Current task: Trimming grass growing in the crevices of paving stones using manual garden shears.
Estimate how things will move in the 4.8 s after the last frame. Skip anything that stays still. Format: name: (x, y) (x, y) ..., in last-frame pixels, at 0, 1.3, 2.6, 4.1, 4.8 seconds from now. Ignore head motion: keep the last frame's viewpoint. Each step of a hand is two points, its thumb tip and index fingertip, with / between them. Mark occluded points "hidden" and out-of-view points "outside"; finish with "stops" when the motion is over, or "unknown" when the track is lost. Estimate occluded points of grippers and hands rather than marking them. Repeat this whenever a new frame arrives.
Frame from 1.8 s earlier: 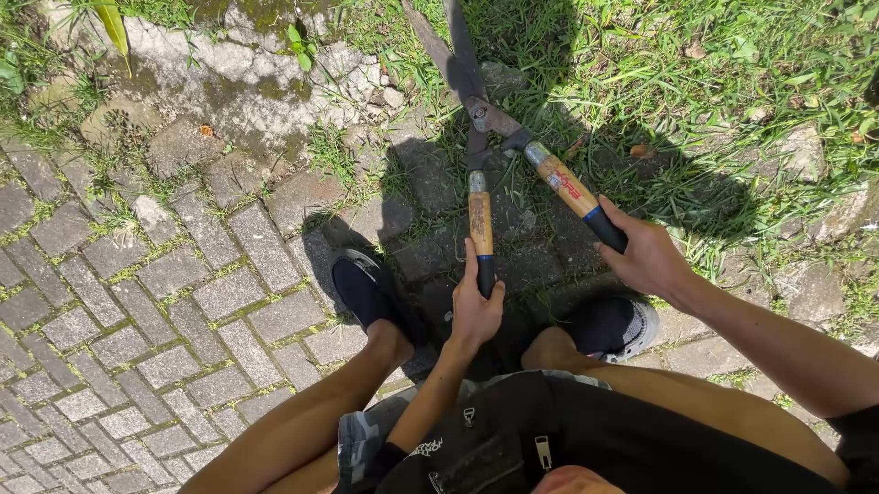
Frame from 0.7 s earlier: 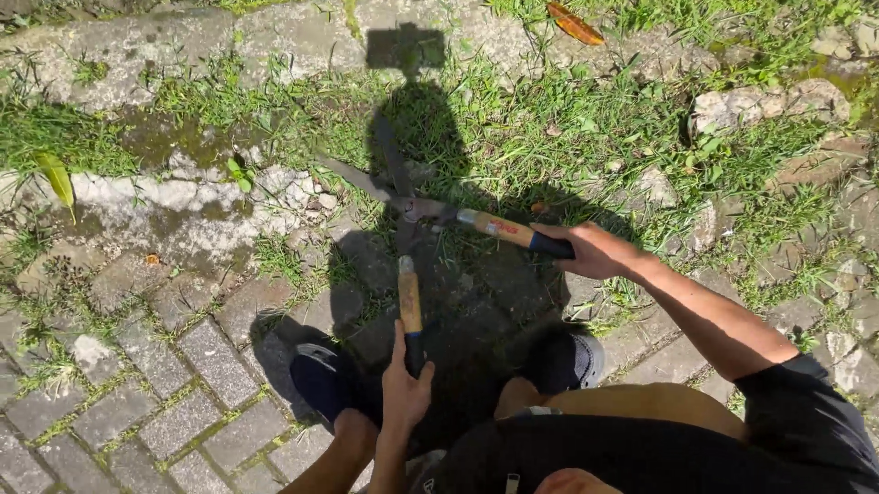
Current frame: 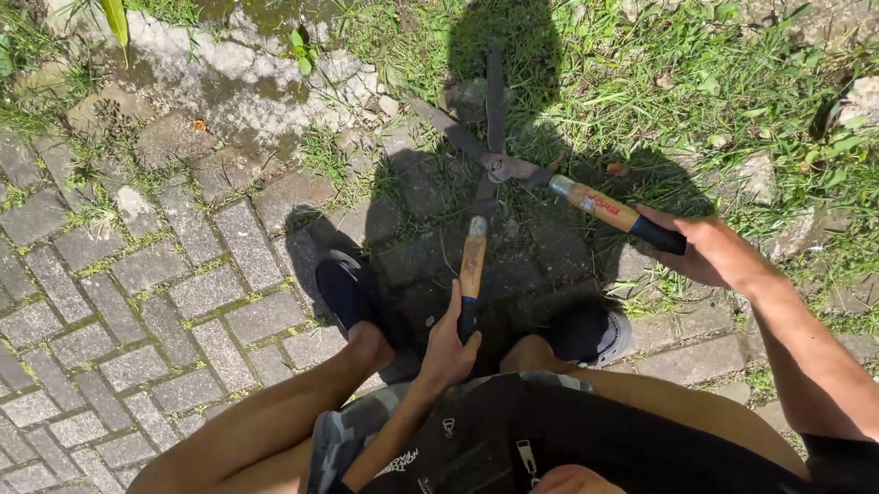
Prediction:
garden shears with wooden handles: (499, 169) (503, 163) (514, 151) (509, 114) (506, 86)
left hand: (475, 333)/(453, 280) (485, 319)/(457, 272) (484, 305)/(448, 263) (472, 272)/(455, 251) (507, 252)/(481, 230)
right hand: (640, 264)/(621, 215) (604, 299)/(605, 247) (594, 295)/(601, 243) (590, 270)/(597, 225) (561, 247)/(573, 200)

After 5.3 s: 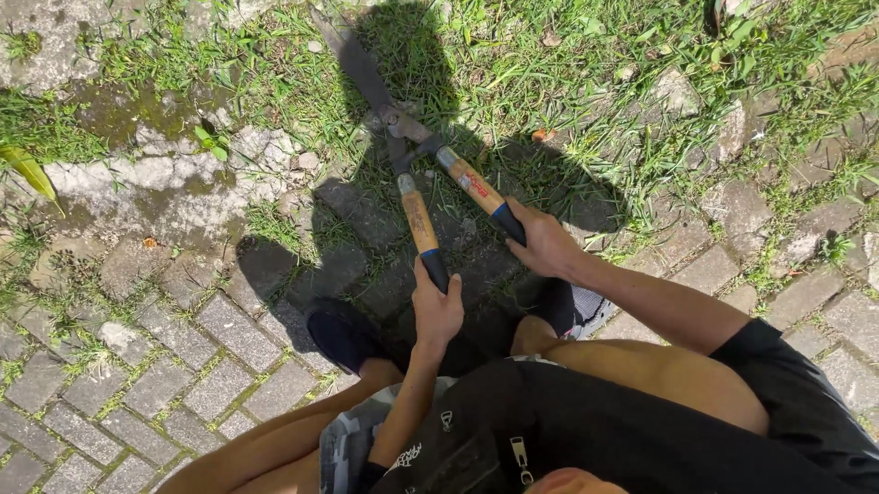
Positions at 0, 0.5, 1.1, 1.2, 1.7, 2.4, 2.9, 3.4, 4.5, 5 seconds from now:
garden shears with wooden handles: (398, 125) (467, 137) (466, 107) (478, 123) (471, 101) (475, 88) (495, 98) (567, 109) (623, 70) (624, 86)
left hand: (451, 278)/(418, 260) (478, 306)/(449, 277) (473, 276)/(442, 246) (455, 292)/(430, 257) (479, 269)/(449, 238) (499, 262)/(465, 226) (472, 272)/(445, 231) (505, 293)/(483, 240) (543, 234)/(526, 185) (521, 239)/(510, 187)
right hand: (507, 239)/(506, 196) (570, 271)/(571, 223) (567, 250)/(561, 195) (588, 265)/(579, 206) (555, 256)/(553, 195) (554, 250)/(552, 184) (584, 251)/(592, 203) (617, 298)/(631, 246) (638, 253)/(661, 214) (682, 267)/(693, 219)

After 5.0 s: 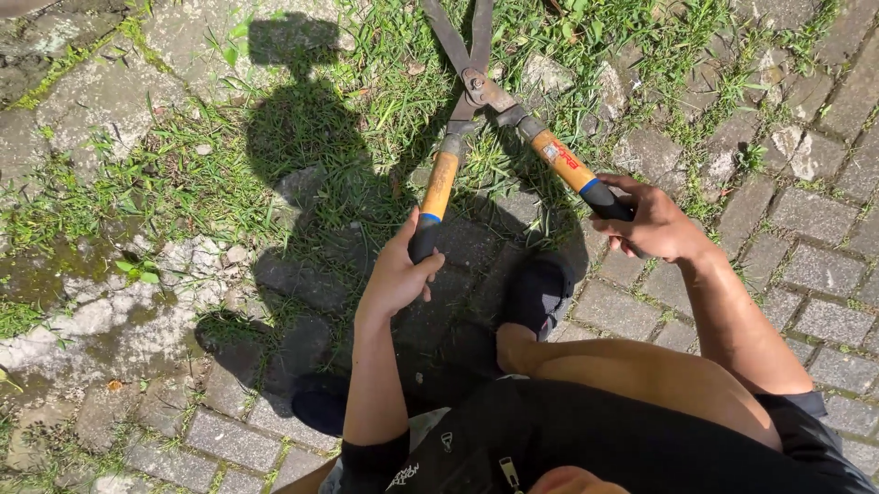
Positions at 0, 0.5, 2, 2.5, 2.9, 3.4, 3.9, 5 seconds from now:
garden shears with wooden handles: (477, 88) (480, 83) outside (521, 7) outside outside outside (586, 36)
left hand: (439, 259)/(416, 213) (447, 255)/(424, 205) (474, 177)/(441, 140) (476, 183)/(451, 139) (492, 129)/(465, 82) (520, 129)/(481, 91) (477, 115)/(452, 80) (478, 185)/(468, 137)
right hand: (599, 229)/(594, 181) (576, 237)/(581, 183) (602, 138)/(598, 94) (601, 164)/(609, 115) (593, 106)/(597, 62) (583, 111)/(588, 58) (639, 102)/(638, 63) (620, 211)/(627, 173)

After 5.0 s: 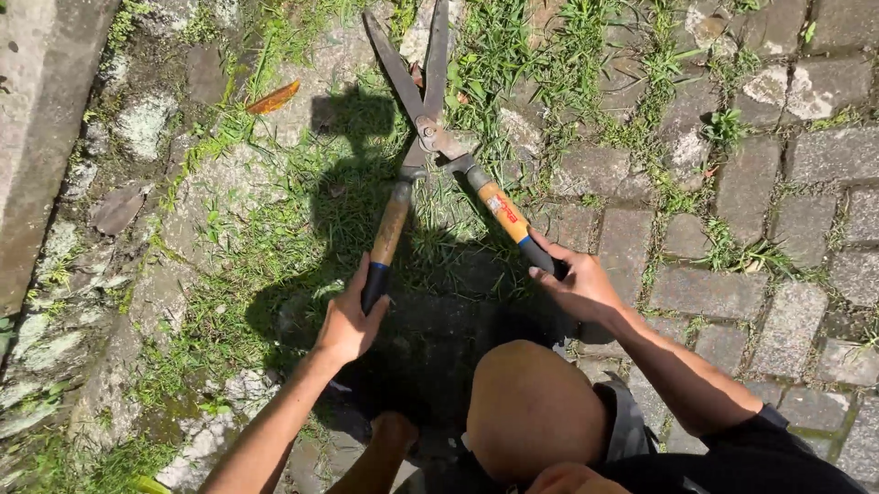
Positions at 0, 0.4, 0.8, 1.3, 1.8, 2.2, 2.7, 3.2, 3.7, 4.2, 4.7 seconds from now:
garden shears with wooden handles: (430, 136) (425, 120) (436, 94) (431, 108) (481, 212) (489, 190) (485, 179) (487, 160) (493, 153) (485, 144) (487, 146)
left hand: (385, 301)/(368, 258) (361, 271)/(351, 229) (416, 249)/(395, 219) (424, 270)/(401, 236) (405, 350)/(396, 307) (414, 324)/(407, 283) (408, 314)/(401, 274) (408, 294)/(401, 257) (408, 285)/(402, 248) (409, 294)/(402, 255) (414, 302)/(405, 260)
right hand: (531, 276)/(530, 234) (513, 265)/(516, 221) (469, 257)/(491, 220) (476, 269)/(494, 227) (575, 363)/(583, 325) (563, 342)/(572, 304) (546, 330)/(557, 295) (536, 315)/(549, 280) (551, 296)/(563, 266) (544, 300)/(556, 261) (542, 297)/(555, 255)

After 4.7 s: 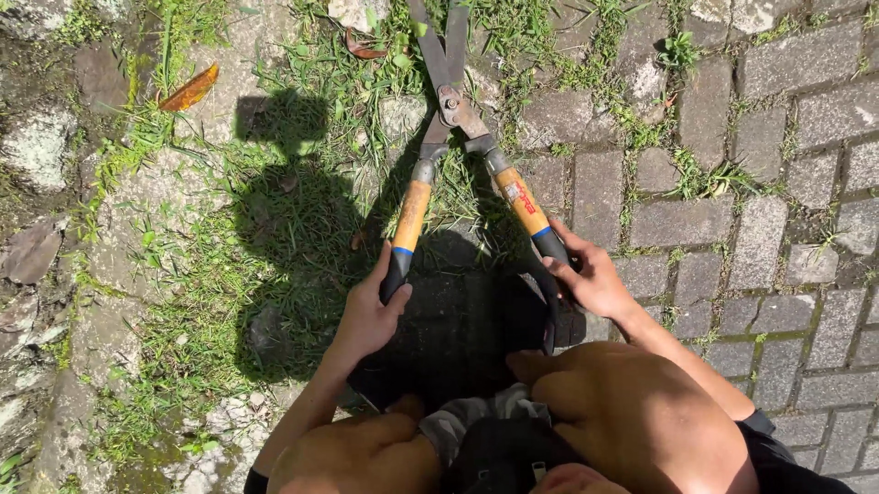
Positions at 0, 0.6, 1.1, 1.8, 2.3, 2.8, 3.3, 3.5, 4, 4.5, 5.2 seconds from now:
garden shears with wooden handles: (453, 106) (452, 106) (473, 124) (457, 137) (496, 220) (482, 139) (517, 155) (523, 136) (534, 92) (535, 99) (559, 110)
left hand: (404, 288)/(384, 246) (410, 295)/(391, 246) (419, 295)/(400, 249) (415, 303)/(417, 298) (408, 342)/(403, 346) (453, 304)/(447, 301) (417, 286)/(417, 275) (452, 276)/(447, 275) (513, 254)/(507, 253) (519, 256)/(506, 251) (513, 265)/(500, 255)
right hand: (538, 257)/(542, 212) (543, 272)/(548, 215) (575, 273)/(575, 228) (546, 288)/(547, 240) (584, 340)/(586, 305) (534, 294)/(543, 267) (573, 307)/(576, 280) (573, 287)/(579, 255) (578, 255)/(582, 224) (571, 261)/(580, 231) (600, 268)/(608, 235)

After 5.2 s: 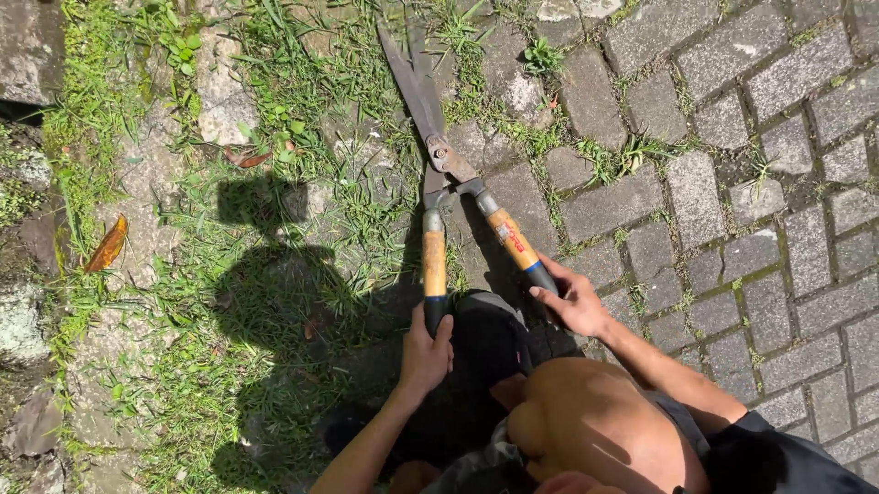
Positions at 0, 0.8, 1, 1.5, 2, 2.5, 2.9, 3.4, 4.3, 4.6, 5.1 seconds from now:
garden shears with wooden handles: (441, 155) (470, 203) (467, 194) (473, 172) (463, 145) (474, 145) (481, 149) (469, 143) (481, 68) (507, 57) (503, 44)
left hand: (447, 316)/(438, 305) (424, 360)/(413, 332) (447, 347)/(436, 326) (414, 319)/(409, 302) (456, 306)/(446, 293) (488, 299)/(470, 287) (463, 306)/(444, 291) (429, 299)/(420, 278) (456, 233)/(445, 215) (426, 204)/(420, 188) (524, 214)/(509, 205)
right hand: (534, 289)/(534, 252) (574, 331)/(571, 290) (544, 330)/(546, 292) (577, 297)/(571, 262) (534, 291)/(536, 257) (542, 289)/(546, 254) (559, 291)/(561, 258) (557, 281)/(558, 247) (539, 226)/(545, 190) (588, 212)/(587, 176) (589, 191)/(590, 157)

